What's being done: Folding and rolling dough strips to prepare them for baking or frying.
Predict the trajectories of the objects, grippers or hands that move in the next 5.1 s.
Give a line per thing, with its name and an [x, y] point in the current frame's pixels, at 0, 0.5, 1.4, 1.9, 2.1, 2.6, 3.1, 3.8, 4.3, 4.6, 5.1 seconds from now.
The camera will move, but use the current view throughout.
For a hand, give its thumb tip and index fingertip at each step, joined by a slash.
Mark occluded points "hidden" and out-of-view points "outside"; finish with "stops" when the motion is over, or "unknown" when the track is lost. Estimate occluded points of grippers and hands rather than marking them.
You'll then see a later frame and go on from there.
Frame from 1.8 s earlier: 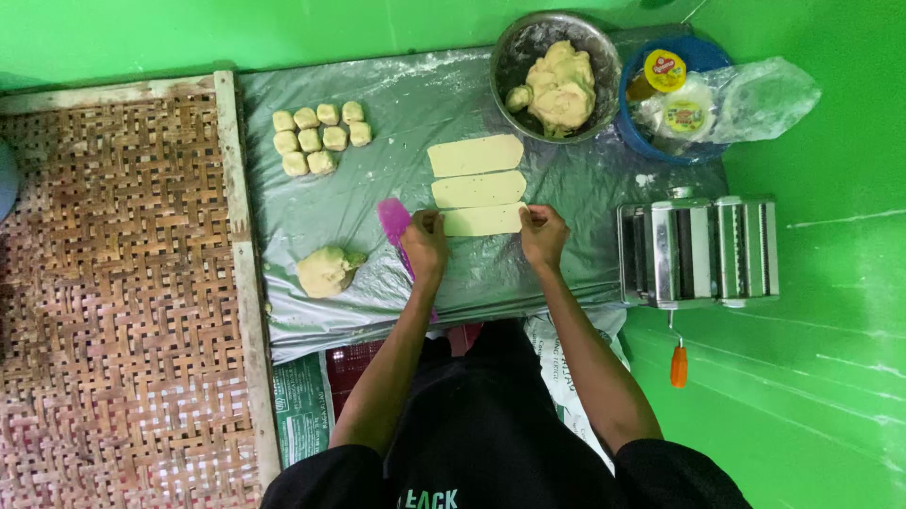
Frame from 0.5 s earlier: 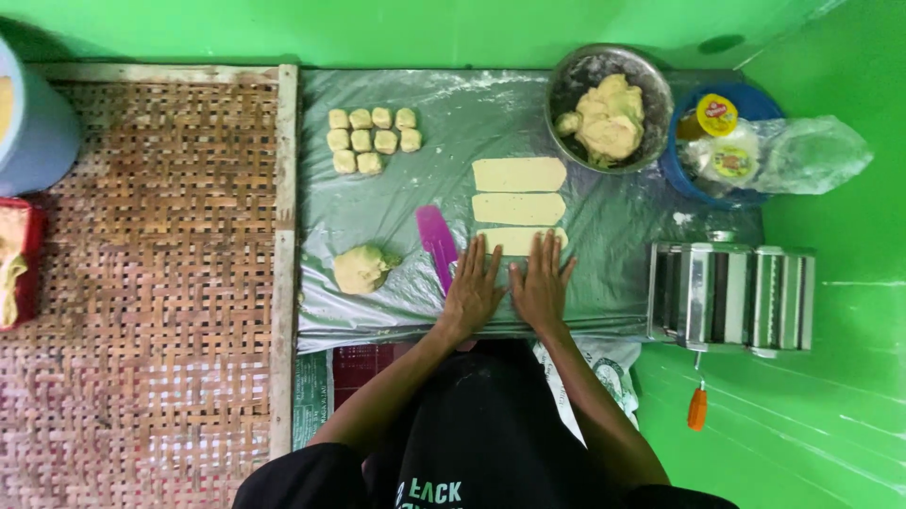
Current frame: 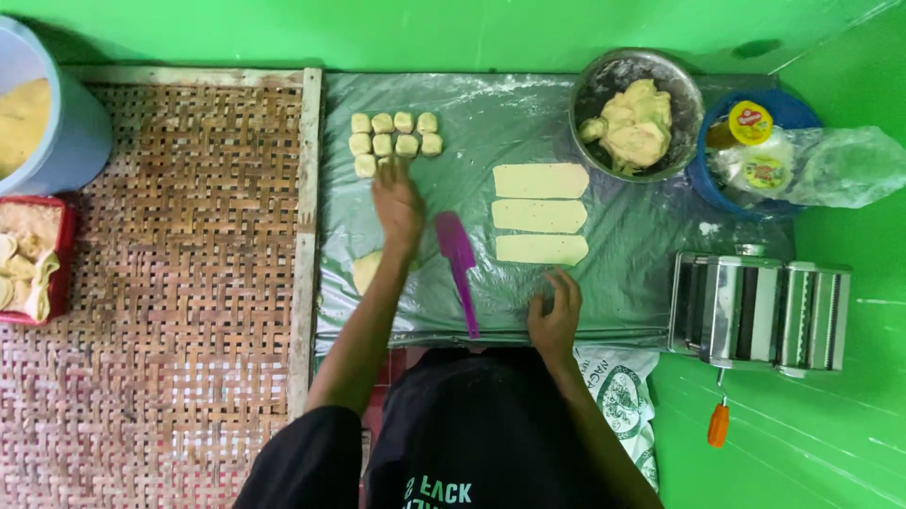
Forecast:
small dough piece: [389, 163] [392, 173] [540, 273] [505, 290] [502, 282] [570, 284] [637, 286] [652, 308] [665, 322] [654, 324] [653, 314]
left hand: [411, 187]/[405, 160] [405, 177]/[398, 174] [490, 250]/[504, 244] [491, 248]/[511, 244] [508, 252]/[496, 244] [529, 245]/[533, 293] [570, 251]/[583, 266] [603, 275]/[601, 273] [632, 302]/[624, 284] [619, 291]/[611, 274] [615, 293]/[615, 273]
right hand: [541, 294]/[544, 274] [549, 291]/[551, 274] [559, 241]/[524, 272] [506, 259]/[504, 244] [504, 272]/[512, 237] [544, 290]/[543, 256] [603, 289]/[598, 259] [591, 309]/[597, 266] [596, 320]/[614, 264] [595, 329]/[617, 267] [603, 297]/[605, 289]

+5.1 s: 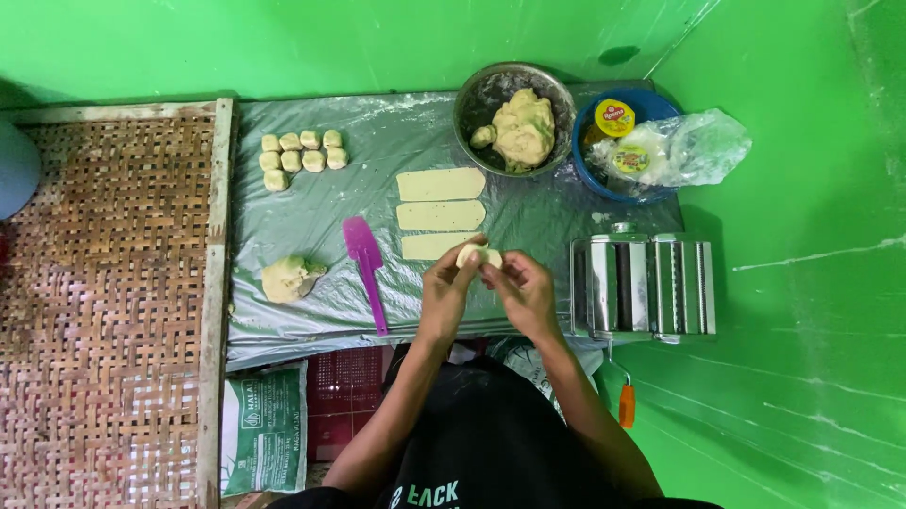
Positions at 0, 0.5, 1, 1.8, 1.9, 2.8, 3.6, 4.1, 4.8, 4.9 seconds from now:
small dough piece: [478, 257] [489, 265] [502, 269] [514, 278] [522, 277] [648, 272] [619, 278] [614, 287] stops
left hand: [481, 256]/[484, 240] [497, 272]/[492, 256] [503, 267]/[500, 266] [529, 294]/[514, 270] [531, 293]/[516, 275] [608, 279]/[613, 252] [604, 274]/[602, 263] [603, 285]/[601, 263] [605, 295]/[603, 269] [609, 295]/[605, 270]
right hand: [486, 267]/[489, 261] [495, 258]/[497, 256] [505, 256]/[503, 270] [525, 263]/[520, 272] [521, 270]/[522, 276] [644, 263]/[655, 275] [640, 261]/[633, 262] [633, 270]/[627, 269] [630, 291]/[626, 278] [637, 288]/[632, 276]

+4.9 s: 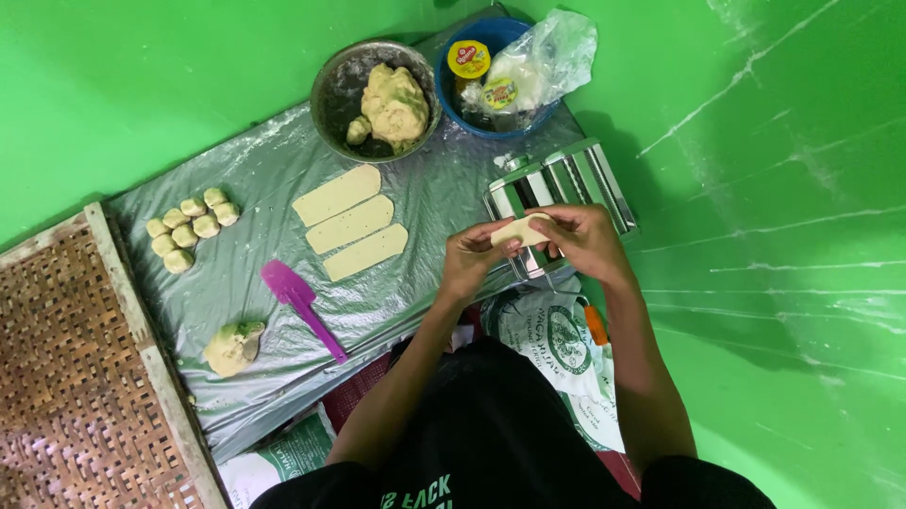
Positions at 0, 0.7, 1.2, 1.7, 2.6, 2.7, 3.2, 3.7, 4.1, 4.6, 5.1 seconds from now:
small dough piece: [521, 230] [543, 193] [531, 196] [536, 200] [536, 203] [539, 201] [536, 203] [535, 198] [525, 207] [512, 212] [488, 225]
pasta machine crank with orange handle: [596, 324] [596, 324] [596, 324] [556, 339] [620, 334] [629, 325] [605, 316] [527, 342] [531, 362] [628, 320] [585, 317]
left hand: [519, 243]/[510, 218] [543, 210]/[534, 183] [545, 215]/[521, 192] [550, 218]/[525, 193] [540, 217]/[525, 192] [543, 216]/[528, 191] [546, 215]/[532, 184] [544, 206]/[534, 173] [498, 224]/[520, 226] [494, 225]/[496, 228] [483, 229]/[486, 228]
right hand: [541, 226]/[534, 215] [551, 189]/[563, 174] [604, 296]/[613, 283] [535, 321]/[555, 318] [602, 331]/[601, 343] [609, 323]/[607, 329] [592, 304]/[598, 321] [513, 326]/[520, 355] [512, 359]/[527, 379] [611, 314]/[617, 335] [572, 308]/[580, 324]

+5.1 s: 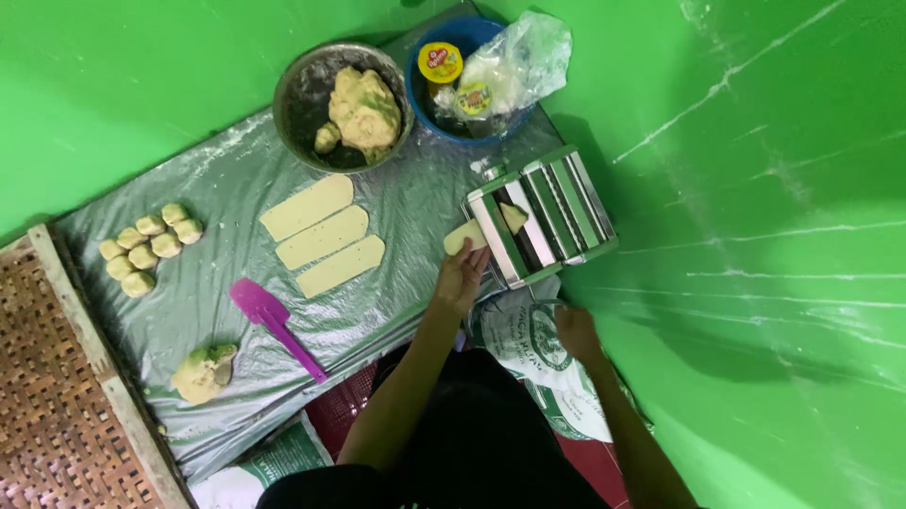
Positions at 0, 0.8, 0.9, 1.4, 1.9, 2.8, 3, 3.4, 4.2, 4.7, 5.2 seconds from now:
small dough piece: [470, 235] [461, 234] [458, 234] [456, 235] [453, 239] [440, 224] [446, 227] [433, 219] [421, 254] [439, 253] [423, 257]
pasta machine crank with orange handle: [571, 322] [536, 373] [556, 368] [617, 315] [555, 329] [576, 357] [618, 312] [598, 325] stops
left hand: [465, 239]/[468, 237] [443, 236]/[458, 233] [438, 237]/[453, 233] [429, 237]/[442, 237] [436, 240]/[443, 237] [424, 232]/[430, 230] [432, 228]/[437, 225] [413, 213]/[431, 215] [359, 257]/[384, 253] [405, 261]/[428, 254] [418, 264]/[448, 260]
right hand: [557, 315]/[565, 330] [517, 371]/[528, 392] [539, 365]/[535, 375] [602, 306]/[609, 331] [543, 317]/[550, 337] [557, 347]/[572, 372] [598, 313]/[611, 329] [576, 303]/[602, 281] [481, 222]/[467, 228] [444, 255]/[454, 233] [429, 268]/[430, 256]

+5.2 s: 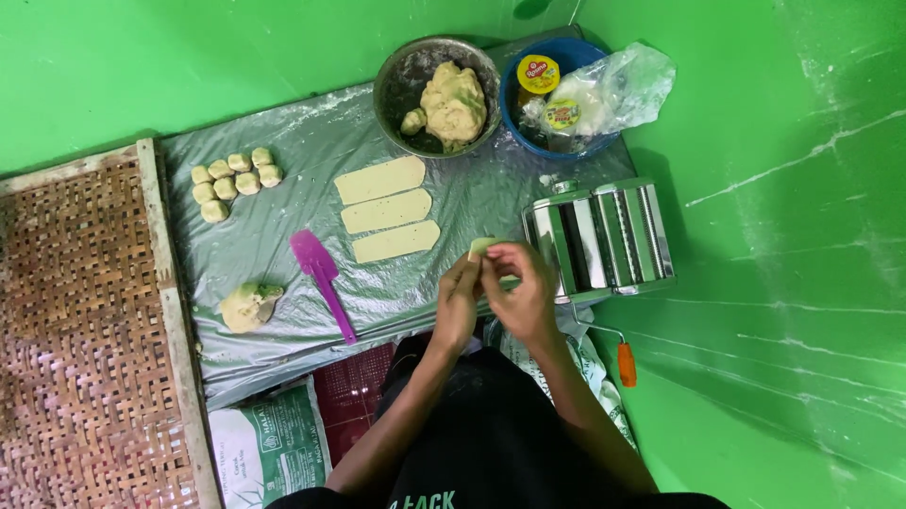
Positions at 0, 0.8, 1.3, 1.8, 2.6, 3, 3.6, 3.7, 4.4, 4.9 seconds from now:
small dough piece: [481, 249] [465, 241] [456, 253] [451, 251] [466, 252] [467, 250] [472, 248] [471, 244] [465, 256] [476, 261]
left hand: [475, 254]/[504, 258] [391, 252]/[408, 245] [439, 268]/[463, 257] [437, 259]/[463, 258] [437, 258]/[441, 250] [442, 264]/[454, 245] [454, 269]/[474, 252] [449, 264]/[474, 246] [447, 262]/[463, 251] [461, 265]/[459, 260]
right hand: [484, 261]/[488, 249] [518, 224]/[505, 205] [465, 256]/[455, 238] [445, 277]/[438, 245] [491, 247]/[497, 246] [481, 253]/[484, 234] [461, 261]/[466, 239] [458, 264]/[461, 238] [487, 254]/[485, 239] [491, 258]/[495, 244]

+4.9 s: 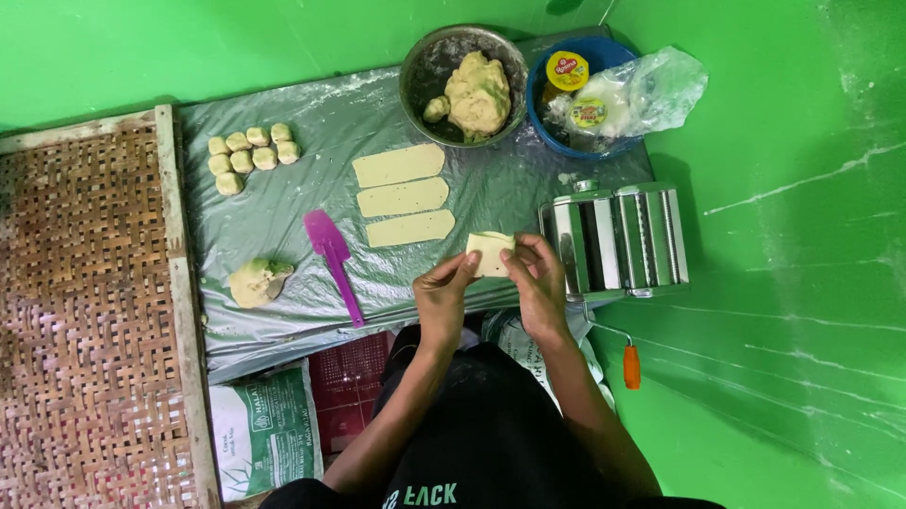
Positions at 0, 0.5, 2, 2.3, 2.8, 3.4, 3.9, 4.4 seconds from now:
small dough piece: [490, 254] [495, 250] [503, 252] [496, 252] [492, 256] [504, 259] [518, 265] [601, 239]
left hand: [475, 257]/[473, 252] [478, 255]/[484, 246] [491, 260]/[491, 264] [482, 258]/[486, 264] [483, 251]/[483, 250] [492, 263]/[494, 255] [507, 265]/[507, 264] [572, 253]/[562, 230]
right hand: [504, 253]/[509, 240] [508, 251]/[509, 222] [494, 258]/[499, 247] [485, 256]/[491, 246] [512, 246]/[497, 248] [509, 248]/[509, 263] [535, 243]/[533, 260] [603, 219]/[616, 236]

